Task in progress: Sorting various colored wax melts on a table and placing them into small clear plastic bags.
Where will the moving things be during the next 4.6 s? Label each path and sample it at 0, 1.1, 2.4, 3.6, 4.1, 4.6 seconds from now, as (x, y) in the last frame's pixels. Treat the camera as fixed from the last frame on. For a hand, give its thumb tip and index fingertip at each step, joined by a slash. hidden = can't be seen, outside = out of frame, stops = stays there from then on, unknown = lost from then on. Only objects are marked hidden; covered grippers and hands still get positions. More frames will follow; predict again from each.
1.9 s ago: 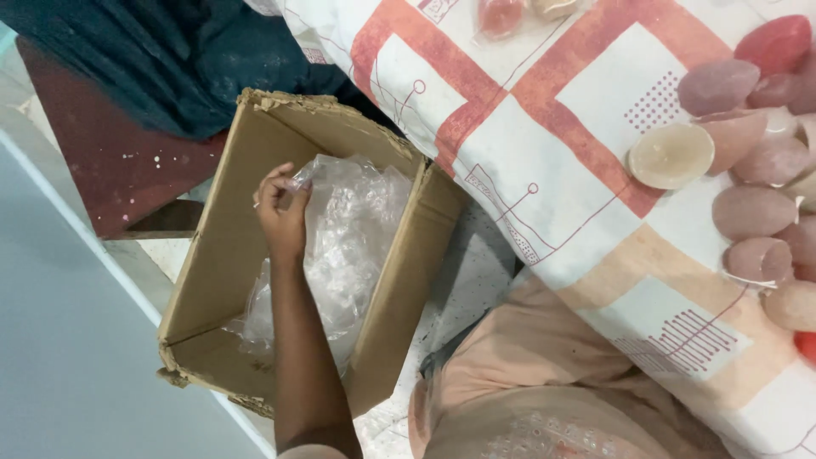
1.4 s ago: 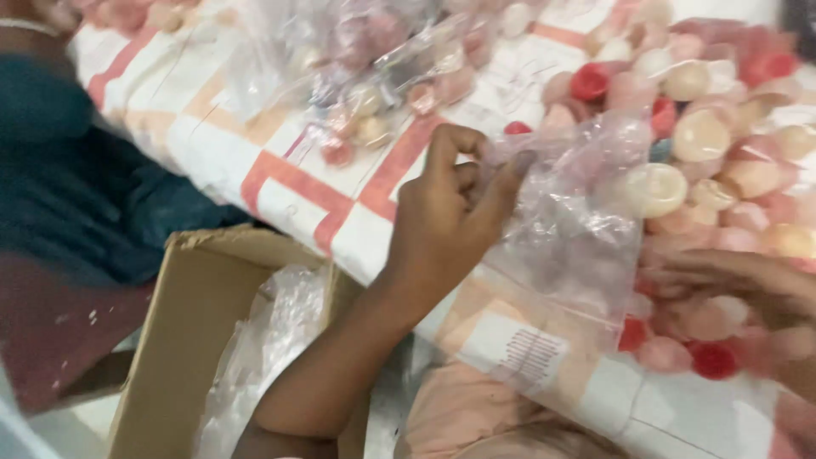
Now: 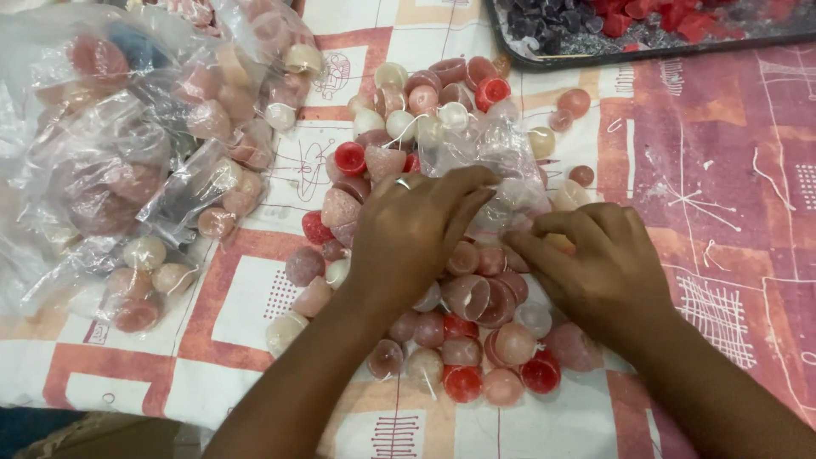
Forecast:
clear zip bag: (491, 166) (552, 157) (565, 167) (553, 167) (560, 162) (557, 162)
cream wax melt with wick: (570, 198) (617, 79) hidden hidden hidden hidden
pink wax melt: hidden (588, 250) (588, 250) (569, 157) (541, 166) hidden
left hand: (486, 207)/(483, 190) (489, 167)/(544, 119) (499, 179)/(568, 121) (517, 189)/(571, 114) (500, 189)/(570, 117) (500, 187)/(559, 111)
right hand: (530, 259)/(514, 232) (616, 113)/(615, 62) (615, 251)/(600, 221) (568, 196)/(591, 133) (666, 169)/(672, 152) (630, 199)/(645, 165)

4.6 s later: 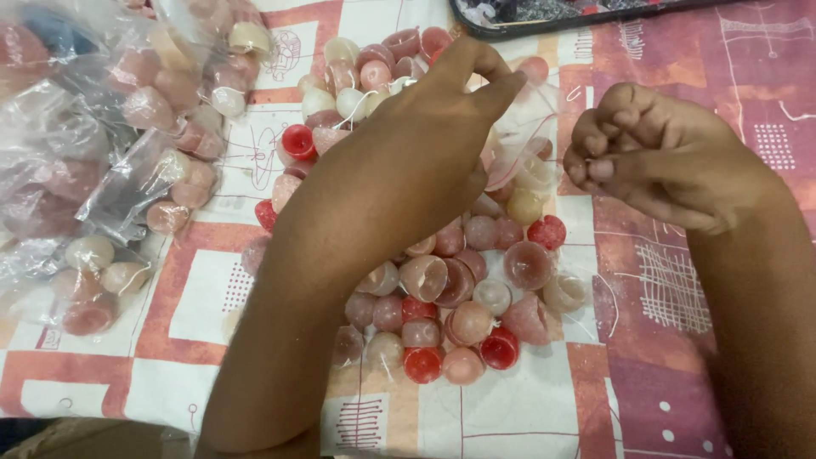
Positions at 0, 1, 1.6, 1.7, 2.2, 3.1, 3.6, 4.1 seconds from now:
clear zip bag: (520, 134) (520, 135) (515, 139) (515, 135) (521, 132) (580, 147) (611, 111) (626, 105)
left hand: (462, 164)/(520, 78) (466, 168)/(514, 83) (466, 164)/(515, 78) (465, 166)/(514, 80) (467, 172)/(517, 79) (586, 136)/(597, 92) (586, 111)/(624, 98) (572, 119)/(621, 98)
right hand: (601, 171)/(614, 135) (590, 176)/(631, 143) (581, 174)/(607, 148) (591, 183)/(618, 154) (582, 179)/(615, 155) (630, 120)/(638, 114) (619, 124)/(653, 125) (614, 132)/(660, 138)

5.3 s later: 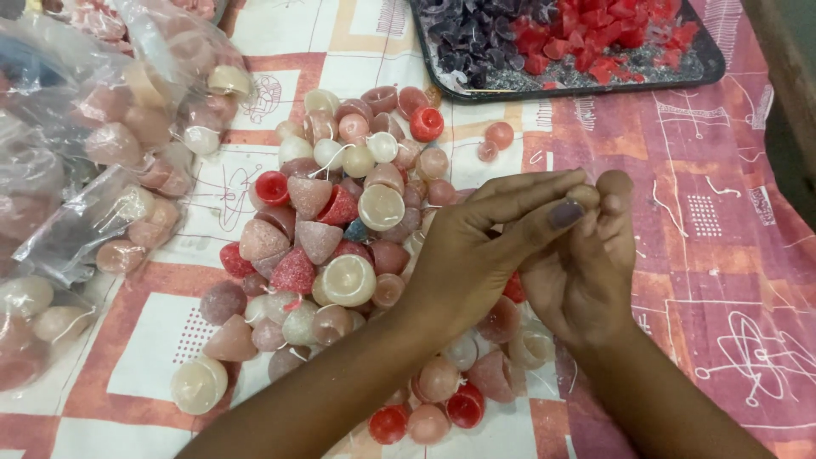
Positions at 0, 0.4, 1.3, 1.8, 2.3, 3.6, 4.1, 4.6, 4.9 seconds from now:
clear zip bag: hidden (497, 190) (523, 215) (514, 216) (525, 220) (520, 234) (510, 222) (506, 233) (511, 236)
red wax melt: (514, 287) (514, 287) (524, 240) (503, 229) (496, 240) (500, 254) (499, 242) (497, 250) (498, 251)
left hand: (559, 217)/(578, 189) (469, 175)/(485, 130) (488, 263)/(532, 184) (480, 250)/(521, 176) (493, 253)/(529, 177) (477, 224)/(482, 220) (491, 223)/(485, 177) (512, 222)/(489, 206) (519, 228)/(500, 207)
right hand: (591, 213)/(601, 214) (590, 243)/(584, 240) (555, 271)/(549, 217) (531, 224)/(540, 207) (529, 371)/(551, 335) (560, 252)/(585, 232) (573, 215)/(585, 170) (540, 221)/(553, 204) (540, 218)/(554, 209)

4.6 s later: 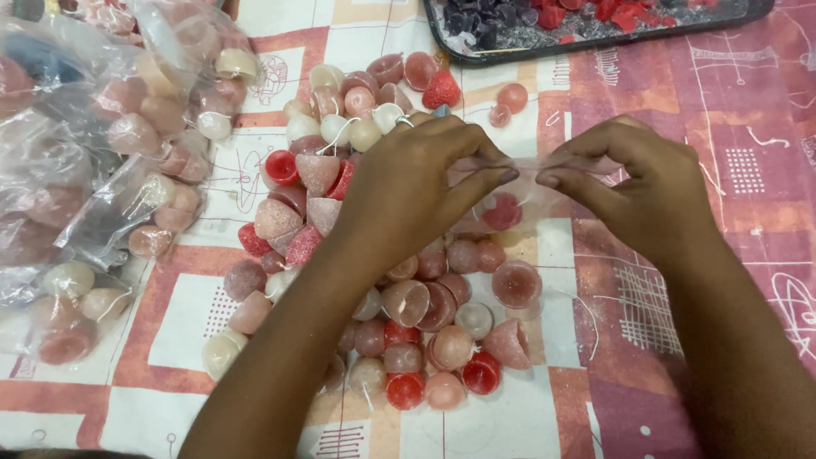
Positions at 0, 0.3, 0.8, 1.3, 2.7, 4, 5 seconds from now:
clear zip bag: (510, 194) (515, 197) (514, 195) (506, 185) (159, 55) (217, 30) (168, 51)
red wax melt: (501, 212) (501, 213) (499, 214) (495, 214) (166, 43) hidden (197, 41)
left hand: (510, 180)/(487, 165) (517, 185)/(497, 166) (512, 180)/(496, 170) (489, 159)/(477, 130) (97, 31)/(113, 51) (250, 52)/(235, 24) (99, 415)/(82, 393)
right hand: (549, 180)/(563, 160) (549, 176)/(564, 165) (548, 173)/(565, 162) (542, 196)/(550, 151) (562, 163)/(565, 126) (553, 173)/(548, 140) (470, 164)/(463, 141)

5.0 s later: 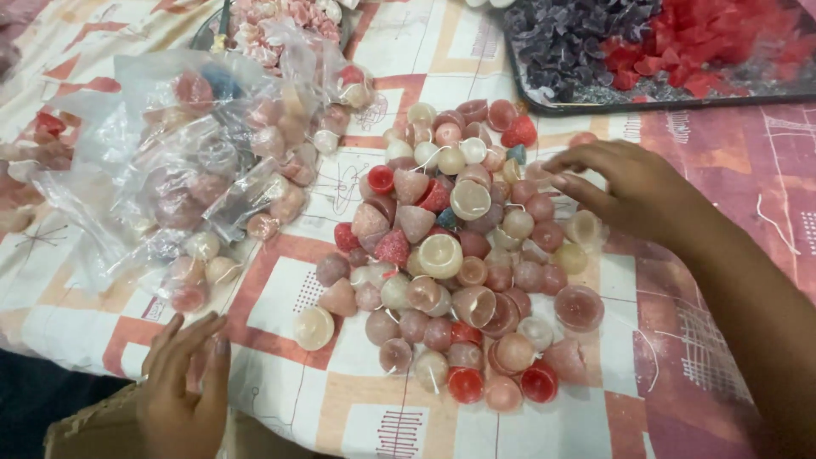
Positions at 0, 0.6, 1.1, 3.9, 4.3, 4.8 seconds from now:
clear zip bag: hidden hidden hidden (121, 305) (644, 165) (638, 200)
left hand: (230, 343)/(222, 322) (210, 420)/(198, 405) (189, 435)/(177, 423) (137, 329)/(128, 312) (588, 143)/(611, 121) (592, 176)/(578, 111)
right hand: (561, 184)/(555, 165) (391, 127)/(394, 123) (448, 120)/(445, 128) (585, 197)/(589, 181) (761, 163)/(634, 156) (693, 160)/(677, 164)

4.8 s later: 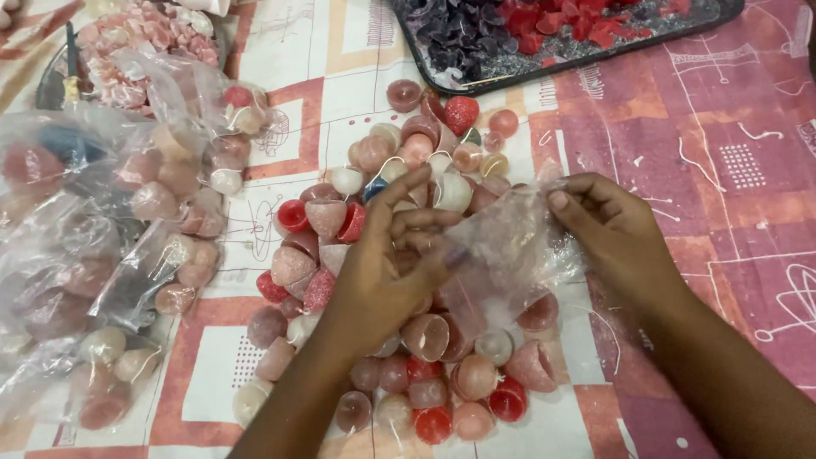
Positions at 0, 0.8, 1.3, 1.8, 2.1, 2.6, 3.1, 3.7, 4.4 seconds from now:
clear zip bag: (513, 255) (468, 201) (467, 198) (467, 209) (460, 220) (447, 185) (461, 209) (410, 249) (352, 213)
left hand: (453, 255)/(426, 178) (444, 261)/(441, 210) (456, 260)/(451, 247) (440, 245)/(440, 241) (433, 239)/(433, 224) (432, 268)/(448, 224) (490, 328)/(517, 279) (339, 286)/(378, 217) (275, 236)/(316, 175)
right hand: (558, 194)/(548, 195) (496, 277)/(490, 240) (500, 265)/(502, 248) (518, 264)/(519, 255) (506, 295)/(505, 289) (489, 289)/(486, 260) (486, 301)/(461, 261) (502, 143)/(487, 124) (388, 137)/(399, 138)

